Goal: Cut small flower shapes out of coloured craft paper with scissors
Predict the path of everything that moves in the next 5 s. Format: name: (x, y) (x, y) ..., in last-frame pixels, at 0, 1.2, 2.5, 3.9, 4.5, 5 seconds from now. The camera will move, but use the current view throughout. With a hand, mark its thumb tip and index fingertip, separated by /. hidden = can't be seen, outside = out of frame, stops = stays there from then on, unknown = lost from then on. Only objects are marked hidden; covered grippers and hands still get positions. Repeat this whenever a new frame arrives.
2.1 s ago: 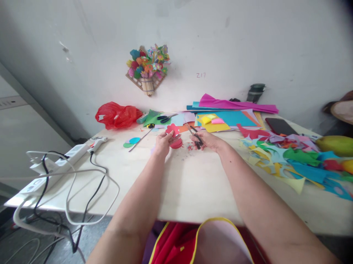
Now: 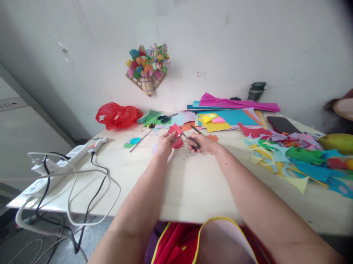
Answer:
left hand: (178, 131)/(175, 132) (178, 131)/(174, 133) (177, 131)/(173, 132) (176, 131)/(174, 132) (175, 136)/(173, 137) (174, 139)/(175, 138)
right hand: (183, 142)/(189, 144) (182, 141)/(189, 144) (183, 142)/(188, 143) (186, 140)/(190, 145) (190, 145)/(193, 149) (192, 151)/(192, 151)

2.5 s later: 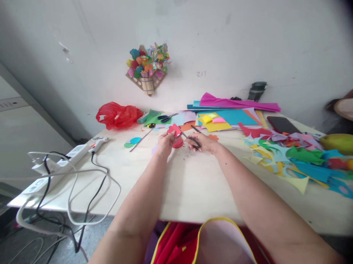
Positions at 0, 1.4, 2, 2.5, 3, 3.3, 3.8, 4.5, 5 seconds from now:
black-handled scissors: (190, 139) (191, 139) (194, 142) (194, 145) (195, 148) stops
red paper flower: (174, 131) (174, 131) (175, 135) (175, 137) (175, 139) stops
left hand: (177, 131)/(173, 132) (176, 131)/(174, 132) (175, 136)/(173, 137) (174, 139)/(175, 138) (174, 141)/(176, 141) (175, 143)/(178, 142) (176, 144)/(178, 142) (175, 143)/(176, 143) (175, 143)/(175, 143)
right hand: (183, 141)/(188, 143) (186, 140)/(190, 145) (190, 145)/(193, 149) (192, 151)/(193, 151) (193, 156)/(194, 153) (191, 157)/(193, 154) stops

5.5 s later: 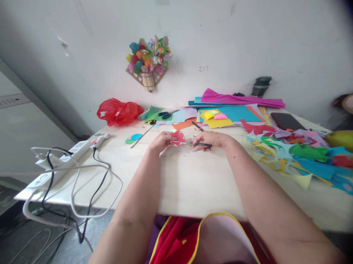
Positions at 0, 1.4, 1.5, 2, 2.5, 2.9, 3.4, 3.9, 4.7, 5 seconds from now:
left hand: (175, 140)/(176, 139) (173, 135)/(172, 134) (171, 132)/(170, 132) (175, 130)/(172, 131) (178, 131)/(175, 132) (179, 132)/(178, 132) (179, 132)/(178, 132) stops
right hand: (191, 153)/(193, 150) (193, 154)/(195, 152) (192, 153)/(194, 151) (193, 148)/(194, 146) (186, 135)/(185, 136) (183, 135)/(184, 134) (184, 134)/(185, 134) (185, 134)/(187, 134) stops

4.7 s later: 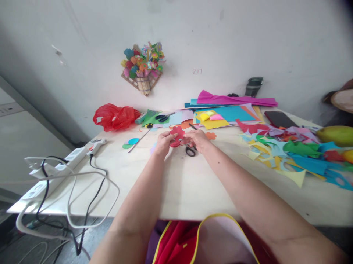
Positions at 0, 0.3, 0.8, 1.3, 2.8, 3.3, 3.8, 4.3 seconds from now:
right hand: (182, 136)/(185, 135) (182, 135)/(184, 135) (183, 134)/(185, 134) (190, 133)/(190, 136) (183, 136)/(184, 137) stops

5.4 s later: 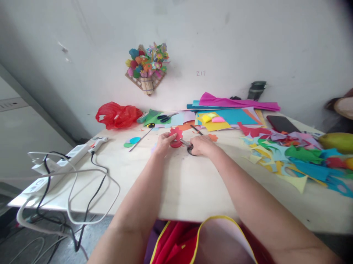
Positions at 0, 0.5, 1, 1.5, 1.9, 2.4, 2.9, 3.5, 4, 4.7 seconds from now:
black-handled scissors: (189, 147) (190, 138) (192, 139) (190, 140) (189, 140) (189, 139) (189, 139) (189, 139) (189, 139) (198, 140)
right hand: (192, 151)/(192, 147) (191, 144)/(191, 141) (185, 136)/(189, 141) (182, 140)/(189, 145) (183, 141)/(189, 145) (183, 140)/(189, 145) (183, 141)/(188, 144) (183, 142)/(188, 144) (183, 142)/(189, 145) (195, 145)/(200, 147)

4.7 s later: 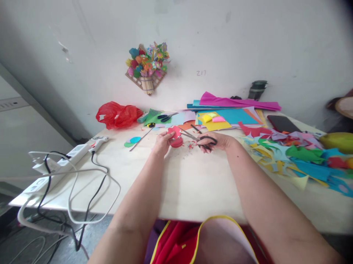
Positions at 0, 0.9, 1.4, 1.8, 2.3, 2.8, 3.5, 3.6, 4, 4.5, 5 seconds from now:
black-handled scissors: (199, 140) (193, 136) (190, 130) (196, 131) (203, 142) (196, 146) stops
red paper flower: (174, 133) (185, 142) (181, 136) (175, 132) (170, 133) (177, 138) stops
left hand: (176, 132)/(172, 133) (188, 143)/(184, 144) (183, 136)/(181, 137) (177, 133)/(174, 133) (170, 134)/(169, 133) (177, 139)/(176, 139) stops
right hand: (195, 145)/(200, 147) (187, 142)/(188, 135) (184, 135)/(187, 129) (188, 134)/(193, 134) (200, 148)/(204, 148) (194, 155)/(196, 152) (192, 156)/(195, 153) stops

